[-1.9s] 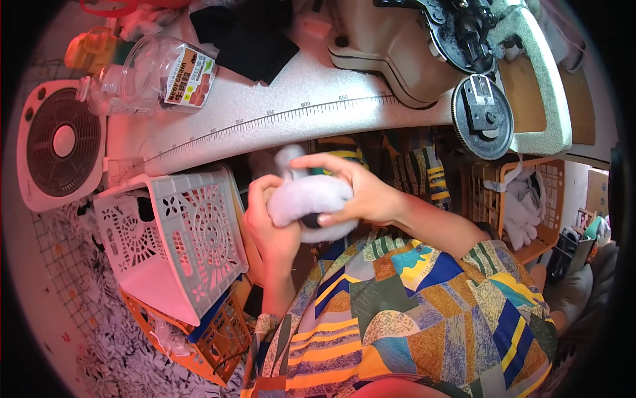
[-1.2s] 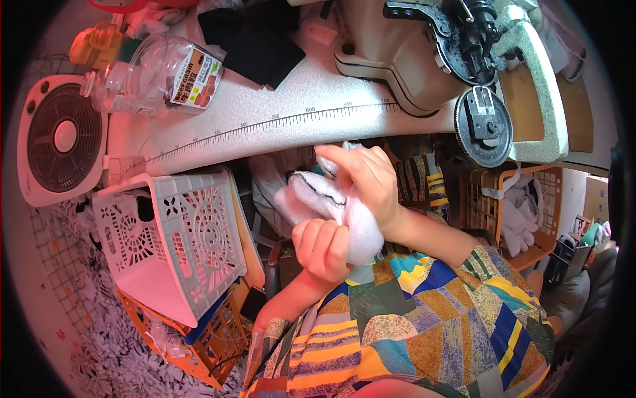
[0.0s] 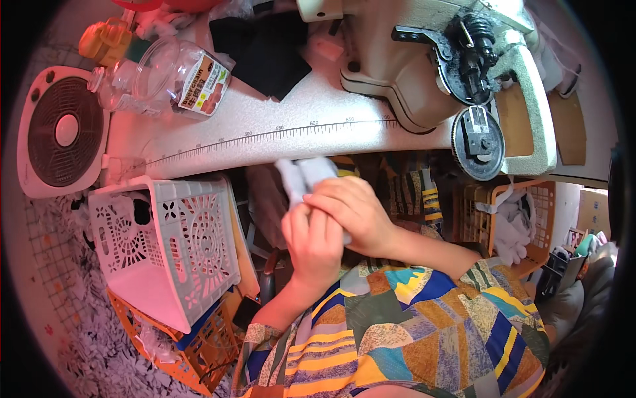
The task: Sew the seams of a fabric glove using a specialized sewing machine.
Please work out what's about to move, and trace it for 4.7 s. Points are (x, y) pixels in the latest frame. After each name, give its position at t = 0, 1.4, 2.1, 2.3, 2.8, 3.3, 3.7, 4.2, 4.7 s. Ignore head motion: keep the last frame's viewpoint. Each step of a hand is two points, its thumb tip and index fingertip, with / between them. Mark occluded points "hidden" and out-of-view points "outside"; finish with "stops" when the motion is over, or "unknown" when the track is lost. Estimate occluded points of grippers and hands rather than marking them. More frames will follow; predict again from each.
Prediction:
white fleece glove with black lining: (310, 181) (330, 218) (319, 203) (307, 195) (313, 195) (326, 205) (333, 208) (347, 235) (375, 212)
left hand: (331, 223)/(331, 204) (308, 217)/(301, 204) (313, 215)/(298, 198) (320, 218)/(309, 203) (338, 231)/(329, 231) (376, 247)/(372, 245) (382, 259)/(375, 255) (255, 274)/(262, 207) (313, 177)/(316, 187)
right hand: (327, 221)/(313, 195) (327, 208)/(323, 145) (339, 259)/(334, 253) (341, 233)/(327, 217) (302, 218)/(283, 203) (305, 164)/(276, 188) (342, 154)/(287, 192) (314, 265)/(294, 254) (428, 198)/(402, 196)

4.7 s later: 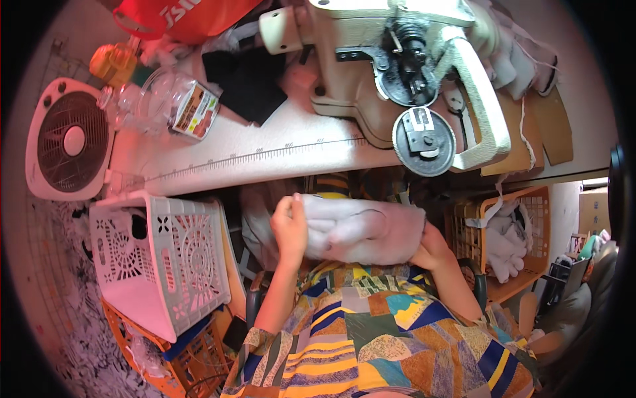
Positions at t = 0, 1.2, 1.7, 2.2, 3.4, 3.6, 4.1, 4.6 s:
white fleece glove with black lining: (358, 231) (384, 205) (384, 205) (384, 205) (375, 224) (376, 221) (376, 184) (378, 147)
small white fabric label: hidden (360, 201) (384, 227) (404, 245) (377, 222) (377, 218) hidden hidden
left hand: (297, 196)/(300, 206) (342, 195)/(362, 204) (364, 208)/(380, 218) (371, 235)/(379, 218) (372, 211)/(368, 207) (370, 209)/(366, 205) (382, 146)/(378, 139) (380, 125)/(371, 121)
right hand: (411, 215)/(387, 215) (398, 219)/(396, 200) (397, 228)/(391, 217) (419, 244)/(419, 238) (383, 215)/(389, 208) (383, 213)/(391, 205) (418, 159)/(425, 137) (430, 124)/(428, 106)

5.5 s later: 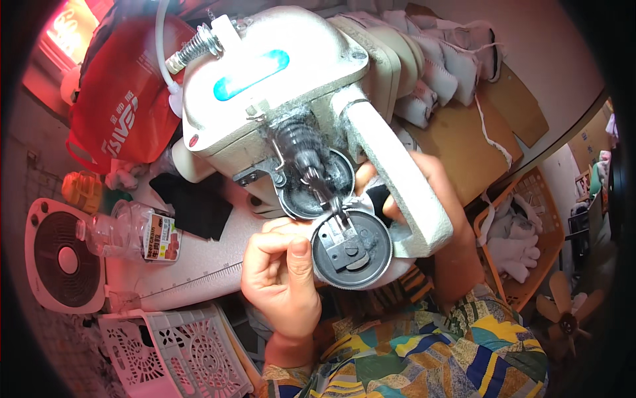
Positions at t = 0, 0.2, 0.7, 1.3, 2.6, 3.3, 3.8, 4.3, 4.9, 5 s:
white fleece glove with black lining: (383, 234) (389, 243) (343, 302) (575, 211) hidden hidden hidden hidden hidden hidden
white fleece glove with black lining: hidden hidden hidden hidden (457, 1) (503, 163) (429, 252) (414, 255) (367, 269) (361, 274)
left hand: (299, 238)/(298, 246) (300, 236)/(299, 244) (286, 262)/(291, 256) (304, 273)/(313, 271) (354, 299)/(350, 294) (411, 315)/(409, 291) (409, 267)/(413, 248) (393, 263)/(396, 246) (345, 292)/(332, 277) (347, 305)/(336, 286)
right hand: (370, 194)/(364, 186) (360, 213)/(346, 199) (362, 276)/(359, 277) (585, 227)/(589, 219) (479, 17)/(473, 13) (543, 172)/(545, 113) (432, 311)/(432, 298) (439, 370)/(442, 366) (478, 226)/(480, 227) (488, 201)/(490, 198)

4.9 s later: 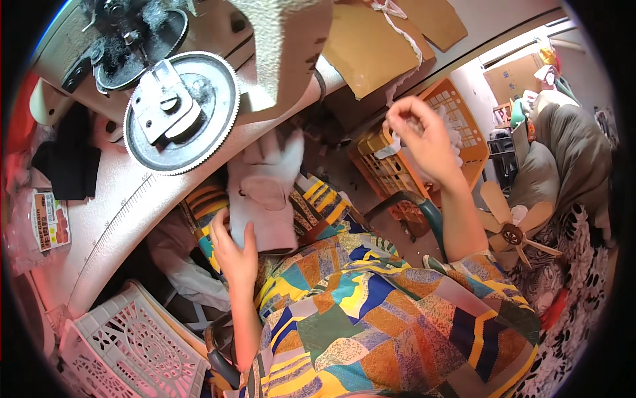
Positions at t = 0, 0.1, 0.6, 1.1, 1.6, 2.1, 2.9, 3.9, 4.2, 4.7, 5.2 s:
red-handled thread snips: hidden hidden hidden hidden hidden (383, 141) (251, 239) (235, 239) (246, 231) (348, 155) hidden
left hand: (250, 226)/(231, 211) (257, 240)/(237, 221) (246, 253)/(243, 255) (255, 251)/(245, 244) (227, 247)/(220, 243) (241, 248)/(229, 241) (213, 255)/(212, 254) (202, 260)/(203, 259) (192, 262)/(188, 261) (288, 203)/(265, 182) (273, 249)/(251, 211)
right hand: (389, 120)/(392, 121) (397, 94)/(399, 92) (343, 132)/(338, 125) (319, 153)/(321, 157) (367, 183)/(365, 183) (382, 150)/(392, 142) (265, 242)/(257, 230) (246, 243)/(247, 235) (259, 234)/(256, 223) (355, 175)/(350, 154) (287, 202)/(280, 188)

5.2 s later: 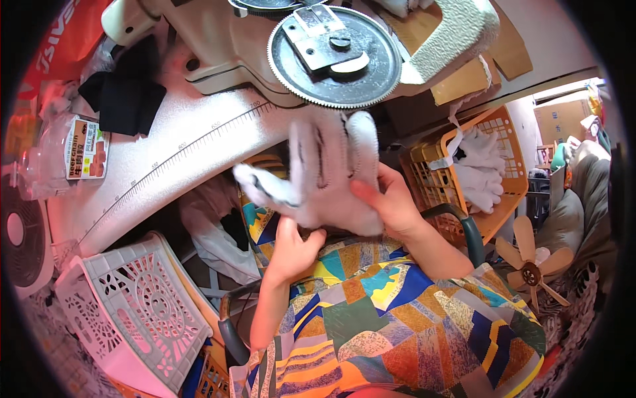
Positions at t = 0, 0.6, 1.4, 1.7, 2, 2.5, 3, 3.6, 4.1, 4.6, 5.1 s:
white fleece glove with black lining: (323, 179) (284, 198) (307, 236) (322, 281) (327, 290) (392, 321) (389, 314) (423, 354) (422, 333) (409, 310) (374, 310)
left hand: (321, 230)/(307, 189) (280, 214)/(257, 190) (328, 280)/(238, 249) (291, 270)/(288, 255) (344, 271)/(349, 256) (306, 263)/(279, 283) (317, 288)/(321, 249) (303, 316)/(290, 270) (348, 263)/(338, 288) (337, 266)/(339, 272) (304, 249)/(301, 228)
right hand: (351, 186)/(344, 172) (313, 211)/(313, 175) (350, 241)/(346, 232) (342, 247)/(338, 231) (341, 224)/(329, 208) (366, 249)/(374, 238) (355, 243)/(344, 212) (417, 292)/(386, 248) (353, 264)/(371, 265) (350, 221)/(370, 203) (375, 305)/(307, 220)

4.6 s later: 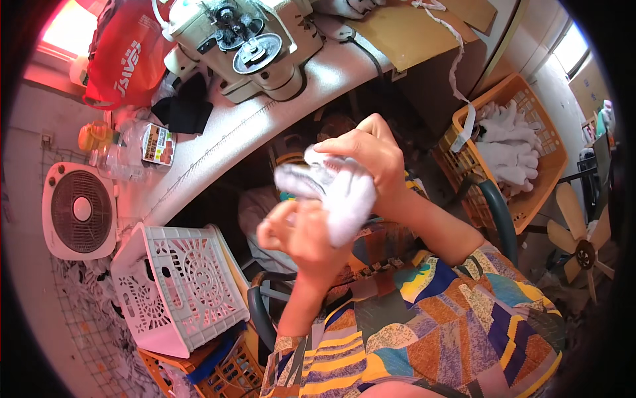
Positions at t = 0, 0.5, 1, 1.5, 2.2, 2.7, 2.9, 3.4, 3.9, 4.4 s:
white fleece glove with black lining: (333, 194) (324, 210) (327, 195) (349, 202) (351, 196) (346, 206) (350, 206) (329, 221) (348, 200) (347, 185)
left hand: (332, 216)/(325, 211) (312, 209)/(305, 188) (346, 221)/(326, 200) (358, 236)/(348, 213) (360, 228)/(345, 215) (366, 230)/(348, 215) (366, 237)/(351, 221) (316, 211)/(300, 196) (356, 228)/(343, 223) (368, 213)/(348, 207)
right hand: (331, 168)/(323, 138) (350, 235)/(299, 171) (338, 191)/(322, 172) (338, 177)/(329, 153) (343, 163)/(343, 136) (332, 194)/(314, 170) (335, 186)/(321, 153) (347, 257)/(303, 182) (336, 190)/(342, 157) (347, 180)/(342, 162)

